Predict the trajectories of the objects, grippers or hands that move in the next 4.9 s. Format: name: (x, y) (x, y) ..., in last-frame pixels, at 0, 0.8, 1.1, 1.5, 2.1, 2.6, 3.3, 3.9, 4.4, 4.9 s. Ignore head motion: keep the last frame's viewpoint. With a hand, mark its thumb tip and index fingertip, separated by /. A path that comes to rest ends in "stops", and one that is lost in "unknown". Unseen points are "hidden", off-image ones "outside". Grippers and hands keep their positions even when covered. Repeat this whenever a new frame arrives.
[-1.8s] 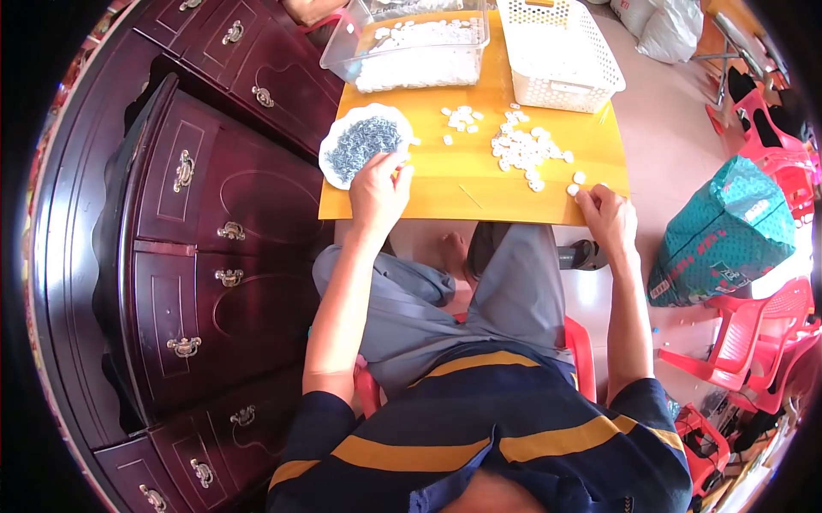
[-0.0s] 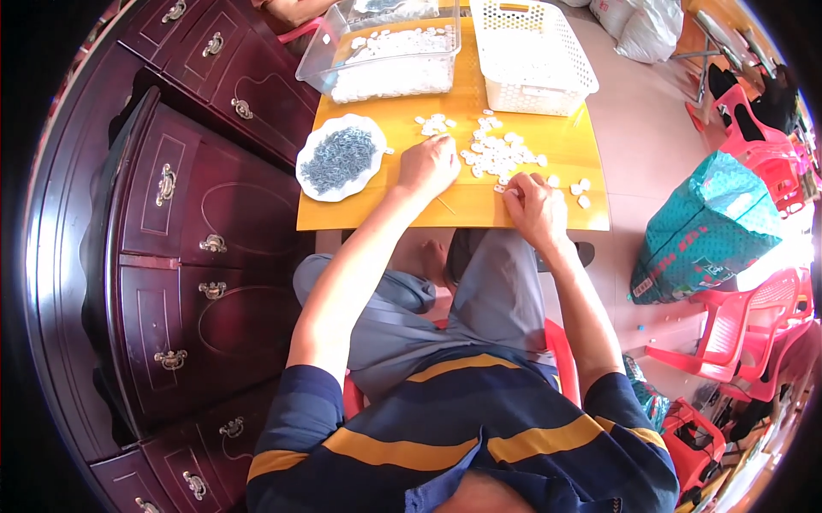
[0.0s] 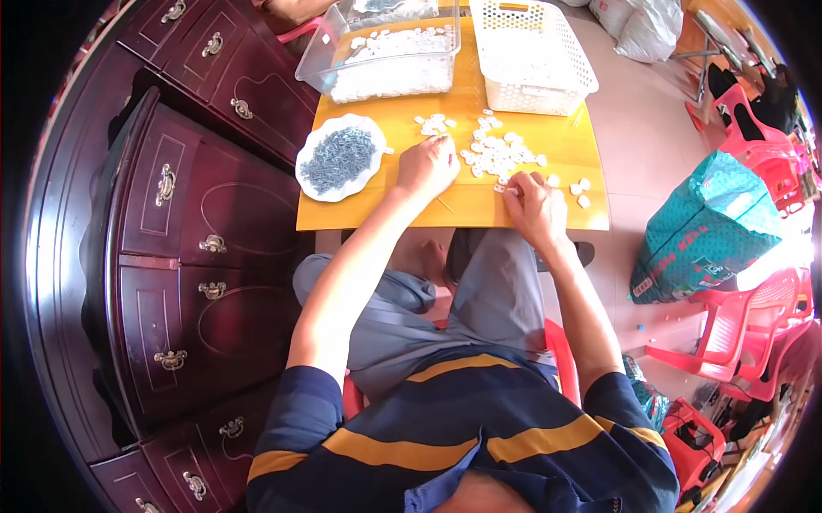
small white plastic piece with holes: (501, 189) (501, 189) (501, 189) (501, 189) (501, 189) (501, 189) (489, 217) (477, 243) (470, 251) (470, 250)
left hand: (452, 153)/(446, 154) (484, 212)/(481, 211) (483, 224)/(480, 219) (474, 219)/(469, 218) (470, 231)/(469, 242) (470, 249)/(470, 259) (472, 253)/(471, 262) (456, 233)/(458, 235) (464, 244)/(464, 245) (462, 243)/(462, 245)
right hand: (508, 192)/(513, 186) (497, 207)/(491, 218) (495, 211)/(490, 219) (483, 218)/(482, 223) (485, 214)/(488, 216) (500, 175)/(503, 175) (501, 189)/(508, 187) (485, 240)/(482, 238) (479, 250)/(481, 241) (477, 250)/(476, 245)

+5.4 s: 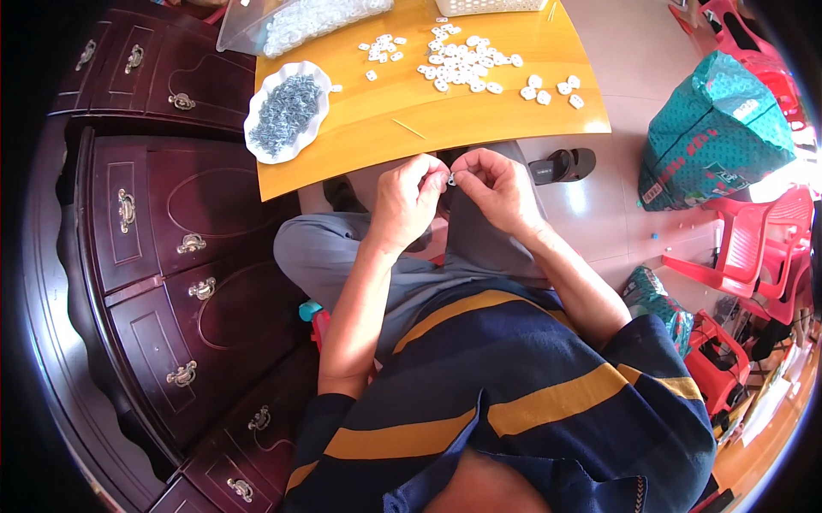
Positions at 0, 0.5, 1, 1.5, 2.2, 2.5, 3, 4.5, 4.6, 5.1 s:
small white plastic piece with holes: (451, 180) (450, 174) (502, 135) (509, 132) (481, 148) (477, 150) (474, 152) (468, 153) stops
small white plastic piece with holes: (495, 87) (495, 87) (495, 87) (484, 104) (468, 130) (469, 134) (470, 137) (467, 152) stops
left hand: (442, 175)/(443, 175) (438, 164)/(440, 159) (474, 107)/(476, 88) (494, 91)/(488, 96) (464, 130)/(467, 123) (464, 136)/(466, 127) (464, 138)/(467, 131) (474, 169)/(473, 140) stops
right hand: (459, 176)/(456, 172) (458, 171)/(455, 168) (507, 137)/(508, 131) (516, 133)/(518, 127) (493, 145)/(493, 140) (486, 149)/(485, 143) (481, 151)/(481, 145) (480, 150)/(475, 155) stops

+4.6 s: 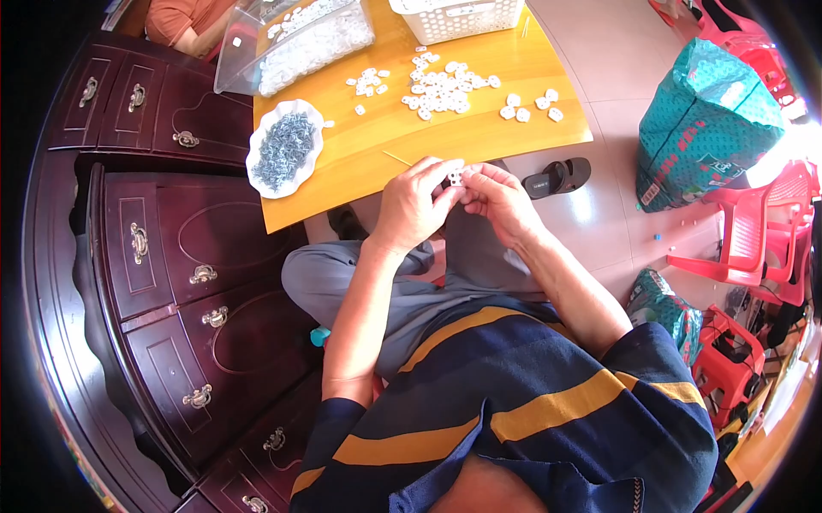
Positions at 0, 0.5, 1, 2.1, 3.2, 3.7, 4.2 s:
small white plastic piece with holes: (456, 178) (453, 180) (451, 185) (449, 188) (495, 149) (532, 125) (534, 123)
small white plastic piece with holes: (455, 177) (452, 179) (449, 183) (448, 187) (495, 149) (532, 125) (534, 123)
left hand: (460, 192)/(458, 166) (457, 191)/(456, 168) (459, 200)/(454, 171) (455, 194)/(454, 179) (429, 150)/(423, 126) (437, 141)/(433, 120) (444, 127)/(437, 122)
right hand: (468, 173)/(462, 177) (466, 174)/(458, 180) (461, 176)/(454, 189) (458, 181)/(452, 191) (506, 147)/(508, 154) (542, 123)/(547, 127) (538, 113)/(543, 110)

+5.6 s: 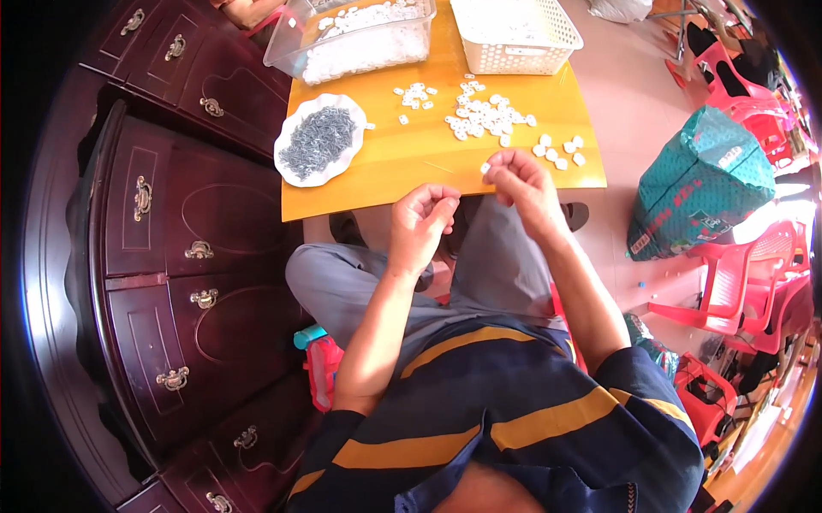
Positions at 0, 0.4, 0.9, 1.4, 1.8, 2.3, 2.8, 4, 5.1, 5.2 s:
small white plastic piece with holes: (485, 168) (475, 211) (474, 214) (473, 218) (472, 218) (489, 196) (489, 196) (496, 193) (486, 201) (484, 201)
small white plastic piece with holes: (461, 135) (461, 135) (461, 135) (461, 135) (461, 135) (461, 135) hidden (489, 220) (464, 206) (459, 204)
left hand: (453, 200)/(456, 196) (460, 204)/(465, 202) (463, 208)/(466, 196) (464, 213)/(464, 196) (464, 214)/(465, 194) (449, 154)/(452, 136) (458, 144)/(453, 144) (487, 225)/(496, 216) (464, 206)/(468, 195) (458, 202)/(461, 191)
right hand: (492, 169)/(490, 167) (483, 208)/(475, 204) (482, 208)/(480, 199) (478, 215)/(482, 209) (477, 215)/(483, 210) (498, 193)/(491, 189) (498, 192)/(491, 190) (504, 192)/(499, 186) (495, 197)/(491, 192) (493, 198)/(489, 193)

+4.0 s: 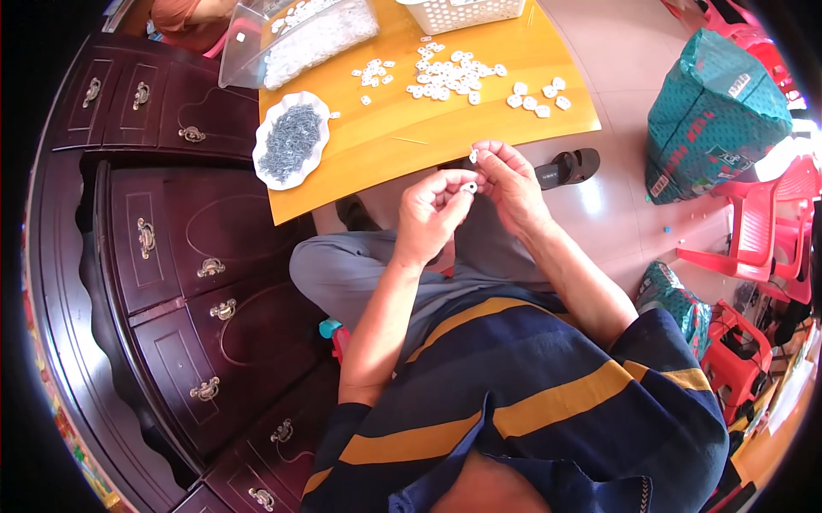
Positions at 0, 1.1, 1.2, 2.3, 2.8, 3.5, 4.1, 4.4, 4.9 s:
small white plastic piece with holes: (474, 156) (462, 168) (460, 169) (450, 183) (452, 182) stops
small white plastic piece with holes: (469, 187) (436, 179) (431, 177) (440, 177) (448, 178) (454, 173) stops
left hand: (469, 193)/(477, 181) (438, 178)/(441, 165) (431, 175)/(433, 163) (434, 171)/(437, 165) (442, 174)/(445, 169) (463, 185)/(456, 160) stops
right hand: (482, 154)/(476, 148) (472, 161)/(468, 156) (470, 163)/(466, 158) (457, 178)/(453, 172) (459, 177)/(455, 171) (469, 170)/(469, 160) stops

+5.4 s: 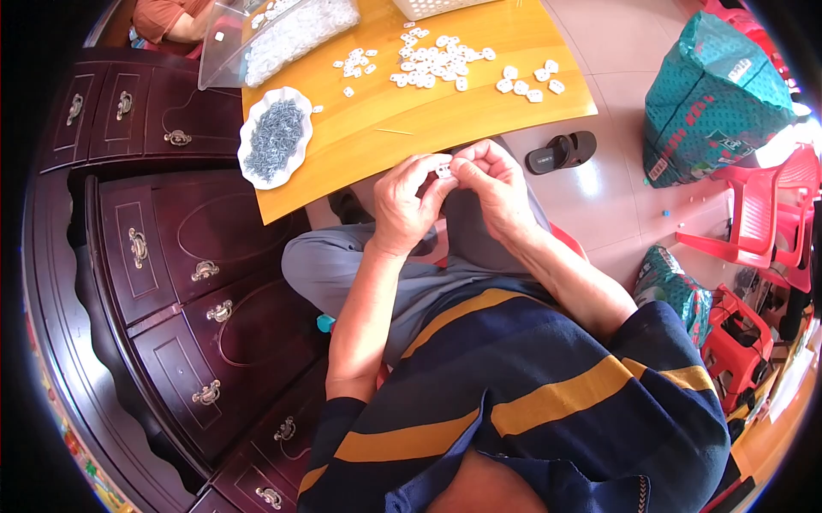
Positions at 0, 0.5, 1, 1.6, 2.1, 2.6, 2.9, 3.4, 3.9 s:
small white plastic piece with holes: (444, 171) (442, 171) (447, 169) (508, 117) (519, 102) stops
small white plastic piece with holes: (443, 171) (442, 171) (447, 169) (508, 117) (519, 102) stops
left hand: (454, 177)/(448, 161) (456, 179)/(447, 161) (456, 176)/(449, 158) (383, 90)/(388, 61) (388, 86)/(399, 61) (391, 97)/(388, 82) (424, 129)/(411, 105) (457, 161)/(446, 136) (461, 150)/(457, 151)
right hand: (458, 162)/(462, 161) (459, 164)/(464, 165) (462, 161)/(466, 161) (517, 108)/(517, 106) (527, 95)/(528, 93) (535, 88)/(535, 84) (512, 97)/(510, 90) (506, 137)/(508, 132) (521, 161)/(522, 155)

